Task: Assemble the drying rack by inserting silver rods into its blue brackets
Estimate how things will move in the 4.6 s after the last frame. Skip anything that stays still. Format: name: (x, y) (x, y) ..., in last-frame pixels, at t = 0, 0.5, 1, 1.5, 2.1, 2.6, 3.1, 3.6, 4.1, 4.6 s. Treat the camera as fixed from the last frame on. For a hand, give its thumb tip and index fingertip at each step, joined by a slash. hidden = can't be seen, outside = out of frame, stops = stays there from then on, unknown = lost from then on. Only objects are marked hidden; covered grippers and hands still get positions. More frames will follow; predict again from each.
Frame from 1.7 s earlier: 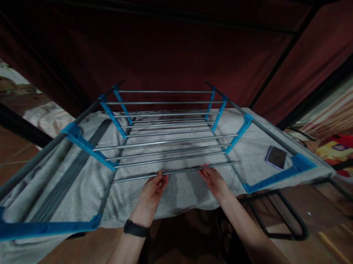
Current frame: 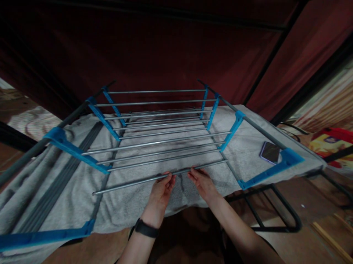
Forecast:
silver metal rod: (171, 174) (175, 173) (176, 172) (178, 171) (178, 171) (176, 170) (179, 170) (177, 169) (173, 169) (173, 169)
left hand: (171, 178)/(168, 174) (175, 176)/(172, 174) (173, 175)/(172, 174) (160, 176)/(159, 173) (148, 175)/(147, 174) (138, 176)/(139, 175) (121, 178)/(124, 176) (108, 181)/(112, 177) (99, 181)/(105, 177) (103, 179)/(107, 176)
right hand: (192, 170)/(195, 169) (189, 172)/(190, 171) (193, 168)/(193, 169) (202, 164)/(201, 166) (211, 166)/(210, 164) (225, 164)/(224, 161) (230, 163)/(229, 160) (233, 163)/(232, 160) (233, 161)/(231, 158) (230, 160)/(231, 158)

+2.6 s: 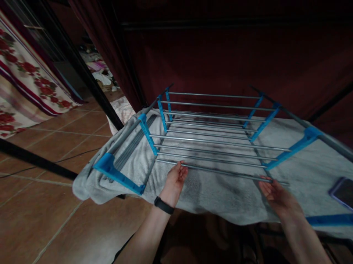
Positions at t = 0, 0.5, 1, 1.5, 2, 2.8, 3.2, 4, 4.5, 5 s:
left hand: (180, 164)/(181, 163) (168, 160)/(171, 160) (159, 159)/(162, 157) (152, 157)/(158, 156) (155, 157)/(159, 156) (156, 159)/(160, 157) unknown
right hand: (271, 183)/(270, 179) (279, 184)/(279, 180) (283, 186)/(283, 181) (283, 183)/(281, 179) (280, 181)/(282, 179) (284, 182)/(281, 179) (278, 180)/(282, 180) (248, 173)/(251, 175) (229, 175)/(232, 174) (230, 176)/(233, 177)

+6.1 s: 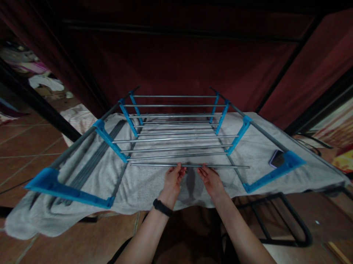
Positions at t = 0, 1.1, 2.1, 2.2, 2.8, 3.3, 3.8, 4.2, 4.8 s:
silver metal rod: (190, 166) (197, 166) (191, 165) (188, 165) (166, 147) (160, 128) (187, 154) (182, 160) (182, 167)
left hand: (181, 164)/(180, 166) (152, 159)/(155, 159) (175, 161)/(174, 165) (181, 163)/(180, 166) (174, 150)/(175, 147) (161, 144)/(163, 130) (187, 160)/(195, 151) (180, 164)/(185, 159) (183, 169)/(186, 166)
right hand: (203, 166)/(206, 166) (211, 168)/(210, 167) (206, 165)/(207, 165) (203, 165)/(204, 164) (198, 168)/(195, 168) (207, 165)/(205, 164) (210, 164)/(208, 163) (212, 163)/(211, 162) (224, 159)/(226, 159)

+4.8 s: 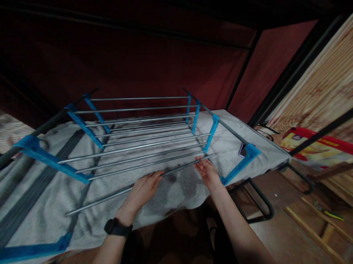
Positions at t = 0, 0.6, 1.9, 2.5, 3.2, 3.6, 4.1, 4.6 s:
silver metal rod: (159, 176) (153, 179) (172, 172) (173, 170) stops
left hand: (160, 178)/(165, 173) (157, 180)/(160, 173) (150, 181)/(154, 177) (120, 181)/(127, 177) (111, 177)/(108, 176) (117, 175)/(111, 178) (120, 177)/(114, 176) (119, 177)/(113, 177)
right hand: (201, 160)/(202, 159) (207, 157)/(206, 158) (204, 163)/(204, 162) (208, 164)/(208, 162) (208, 165)/(207, 162) (206, 164)/(206, 162) (203, 165)/(205, 163) (202, 164)/(203, 162)

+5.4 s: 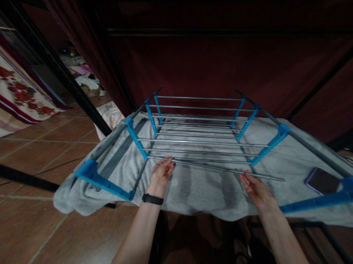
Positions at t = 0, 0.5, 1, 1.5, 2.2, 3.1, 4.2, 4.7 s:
silver metal rod: (212, 167) (207, 168) (206, 168) (203, 167) (202, 166) (203, 166) (208, 171) (208, 172)
left hand: (171, 161)/(167, 160) (181, 164)/(178, 161) (192, 169)/(190, 166) (188, 166)/(185, 164) (185, 166)/(185, 163) (190, 167)/(189, 162) (197, 171)/(196, 170) (199, 173)/(198, 170)
right hand: (245, 175)/(249, 173) (238, 173)/(242, 173) (238, 170)/(241, 174) (252, 170)/(249, 170) (261, 171)/(262, 171) (250, 170)/(255, 174) (232, 172)/(234, 173) (226, 174)/(229, 174)

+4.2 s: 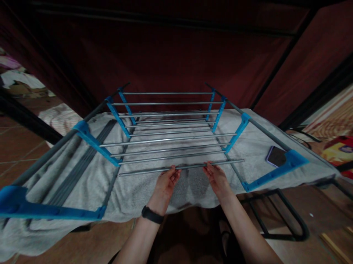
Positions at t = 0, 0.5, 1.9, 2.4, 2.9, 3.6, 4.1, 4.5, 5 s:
silver metal rod: (186, 167) (186, 169) (200, 165) (200, 165) (196, 165) (180, 167) (172, 165) stops
left hand: (176, 169)/(174, 168) (178, 171)/(176, 168) (141, 165)/(142, 163) (147, 164)/(146, 163) (150, 164)/(150, 163) (173, 167)/(172, 169) (164, 166)/(163, 166) stops
right hand: (208, 164)/(210, 165) (203, 167)/(206, 166) (217, 165)/(217, 163) (216, 165)/(216, 163) (212, 164)/(213, 164) (200, 164)/(200, 164) (223, 157)/(224, 160) (229, 156)/(227, 158) (227, 157)/(227, 159)

